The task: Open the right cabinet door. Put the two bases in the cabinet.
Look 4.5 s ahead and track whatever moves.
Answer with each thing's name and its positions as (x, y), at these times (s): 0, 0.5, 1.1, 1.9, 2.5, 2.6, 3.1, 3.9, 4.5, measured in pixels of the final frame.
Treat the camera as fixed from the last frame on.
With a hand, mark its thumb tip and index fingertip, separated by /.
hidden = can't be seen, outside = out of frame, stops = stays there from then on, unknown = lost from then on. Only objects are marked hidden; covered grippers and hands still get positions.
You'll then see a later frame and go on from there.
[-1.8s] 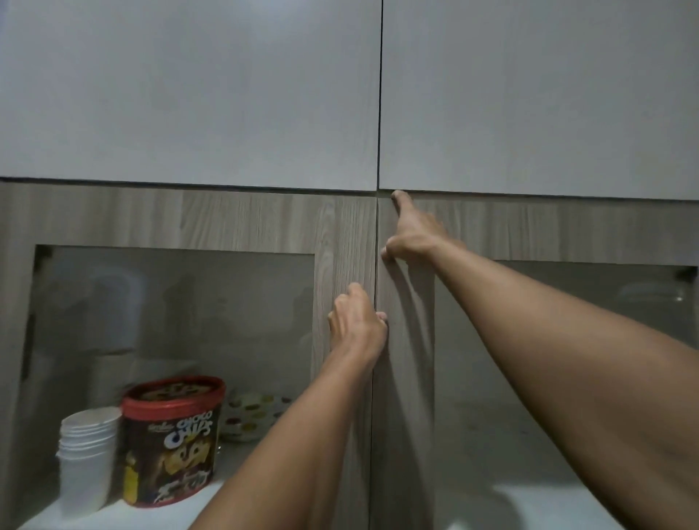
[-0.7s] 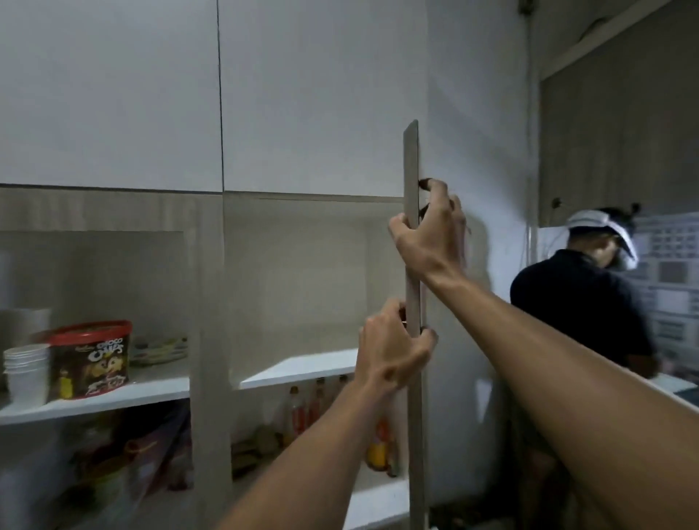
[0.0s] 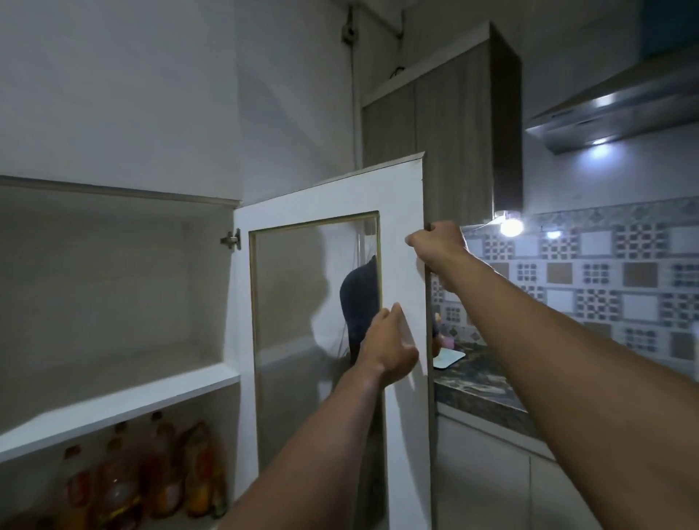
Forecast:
glass-paneled cabinet door: (328, 372) (346, 360) (329, 399) stops
round black kettle base: hidden hidden hidden hidden hidden hidden hidden outside (23, 396)
round black kettle base: hidden hidden hidden outside outside hidden outside outside (152, 363)
left hand: (409, 346)/(405, 311) (432, 337)/(422, 302) (174, 364)/(147, 321) unknown
right hand: (412, 239)/(414, 237) (434, 255)/(439, 248) (215, 329)/(236, 307) outside unknown

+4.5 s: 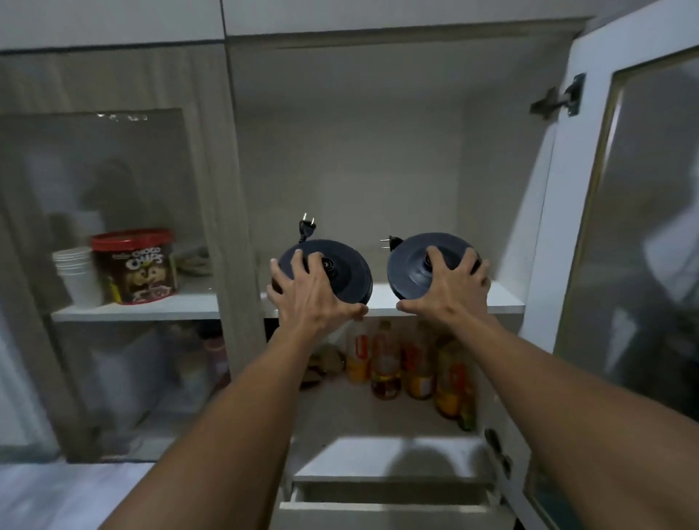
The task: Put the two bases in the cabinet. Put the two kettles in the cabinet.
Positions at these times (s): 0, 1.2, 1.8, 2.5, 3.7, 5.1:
round black kettle base: (325, 274) (380, 264) hidden hidden (377, 272) (377, 272)
steel and black electric kettle: outside outside outside outside outside (373, 224)
steel and black electric kettle: outside outside outside outside (117, 429) (431, 223)
left hand: (367, 307)/(319, 255) (383, 264)/(354, 246) (65, 333)/outside unknown
right hand: (399, 302)/(432, 248) (406, 258)/(425, 244) (121, 325)/(137, 281) outside (88, 380)/(99, 403) (433, 206)/(435, 216)

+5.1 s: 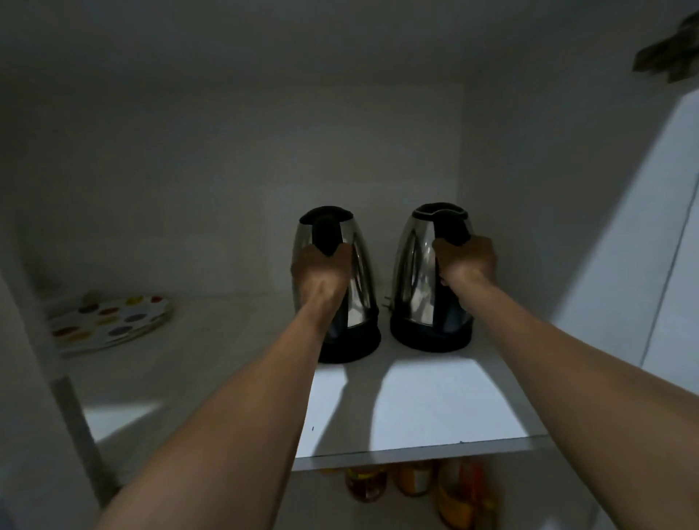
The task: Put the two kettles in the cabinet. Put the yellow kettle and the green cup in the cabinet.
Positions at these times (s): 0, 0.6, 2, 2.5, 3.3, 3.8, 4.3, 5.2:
round black kettle base: (349, 350) (349, 350) (365, 312) (349, 311) stops
round black kettle base: (430, 339) (430, 339) (422, 304) (482, 372) hidden hidden hidden hidden
steel and black electric kettle: (333, 279) (333, 283) (348, 257) stops
steel and black electric kettle: (435, 273) (437, 279) (430, 254) (427, 262) stops
left hand: (343, 245)/(342, 264) (351, 252)/(348, 270) (355, 310)/(332, 297) outside unknown
right hand: (434, 241)/(436, 256) (437, 253)/(440, 260) (433, 309)/(461, 300) (151, 388)/(185, 315) unknown

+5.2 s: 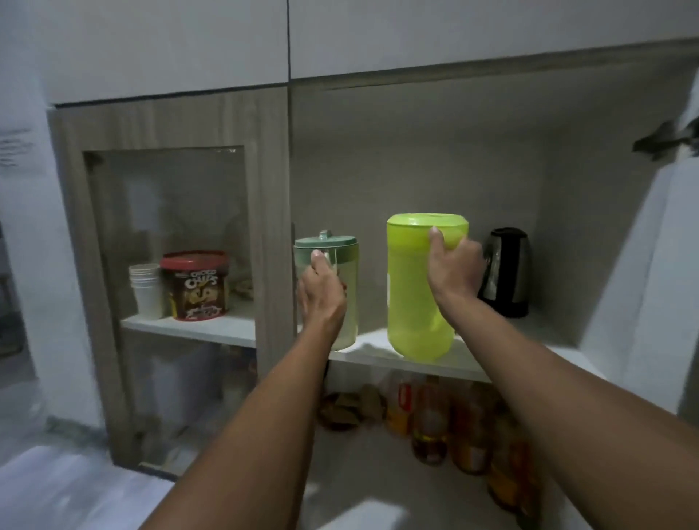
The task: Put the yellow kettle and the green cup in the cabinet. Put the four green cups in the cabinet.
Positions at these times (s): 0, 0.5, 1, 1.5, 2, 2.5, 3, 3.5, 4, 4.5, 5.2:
yellow plastic pitcher: (424, 285) (393, 267) (385, 261) (382, 259) (384, 251) stops
green lidded cup: (328, 291) (337, 266) (340, 263) (342, 260) (345, 252) stops
left hand: (311, 248)/(341, 270) (335, 250)/(346, 262) (339, 248)/(352, 258) (346, 247)/(338, 267) (366, 259)/(353, 262) (263, 291)/(238, 296) unknown
right hand: (433, 223)/(435, 250) (399, 226)/(403, 239) (386, 230)/(395, 240) (382, 234)/(401, 238) (392, 264)/(407, 263) (300, 300)/(314, 291) outside unknown

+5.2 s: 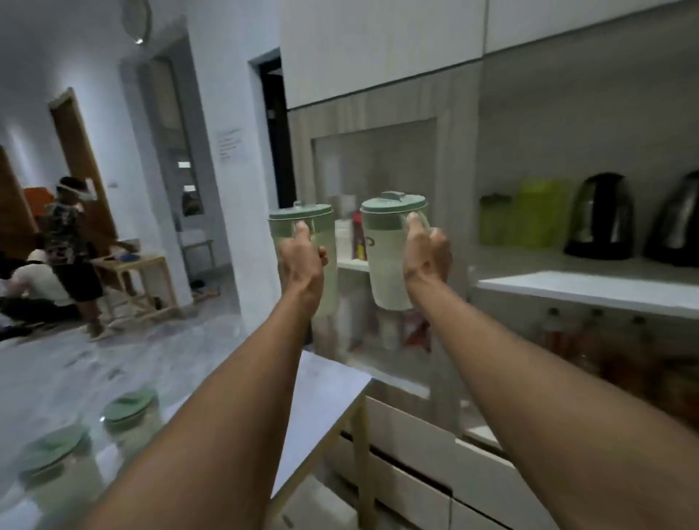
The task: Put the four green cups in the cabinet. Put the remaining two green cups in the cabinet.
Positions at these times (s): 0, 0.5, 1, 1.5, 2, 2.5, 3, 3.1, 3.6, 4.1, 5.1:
green lidded cup: (305, 260) (524, 236) (502, 231) (493, 221) stops
green lidded cup: (394, 251) (601, 235) (559, 237) (535, 228) stops
green lidded cup: (60, 470) (60, 470) (60, 470) (60, 470) (60, 470) (60, 470) (60, 470) (60, 470) (60, 470) (69, 451) (321, 255)
green lidded cup: (134, 421) (134, 421) (134, 421) (134, 421) (134, 421) (134, 421) (134, 421) (134, 421) (134, 421) (145, 414) (384, 256)
left hand: (299, 223)/(321, 236) (524, 205)/(539, 222) (507, 217)/(512, 231) (497, 207)/(501, 223) (516, 209)/(497, 216) (499, 206)/(476, 185) (288, 263)/(252, 245) (226, 291)/(186, 273) (72, 414)/(37, 429) (90, 440)/(85, 468) (317, 216)/(341, 237)
right hand: (416, 213)/(413, 230) (620, 196)/(616, 218) (568, 211)/(566, 227) (541, 205)/(543, 217) (553, 208)/(571, 205) (518, 215)/(530, 197) (310, 267)/(316, 245) (258, 295)/(266, 271) (151, 402)/(169, 377) (149, 424)/(166, 420) (393, 242)/(396, 249)

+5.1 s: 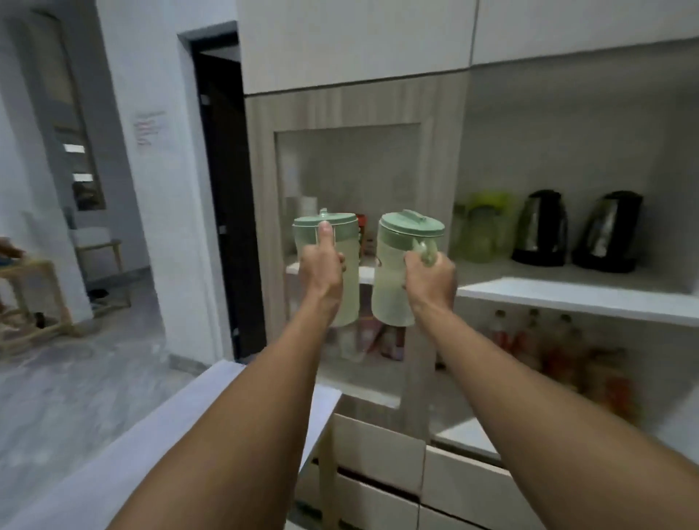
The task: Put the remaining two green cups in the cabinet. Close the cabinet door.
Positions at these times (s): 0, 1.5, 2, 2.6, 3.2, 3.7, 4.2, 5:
green lidded cup: (328, 268) (529, 230) (527, 228) (525, 226) (528, 231) (528, 231) (528, 231) hidden
green lidded cup: (405, 269) (592, 239) (595, 235) (596, 237) (594, 234) (594, 234) (594, 234) hidden
left hand: (322, 221)/(347, 246) (530, 224)/(526, 234) unknown
right hand: (408, 253)/(408, 260) (590, 224)/(592, 237) (595, 224)/(598, 230) (587, 228)/(598, 235) (613, 248)/(641, 250) outside outside unknown

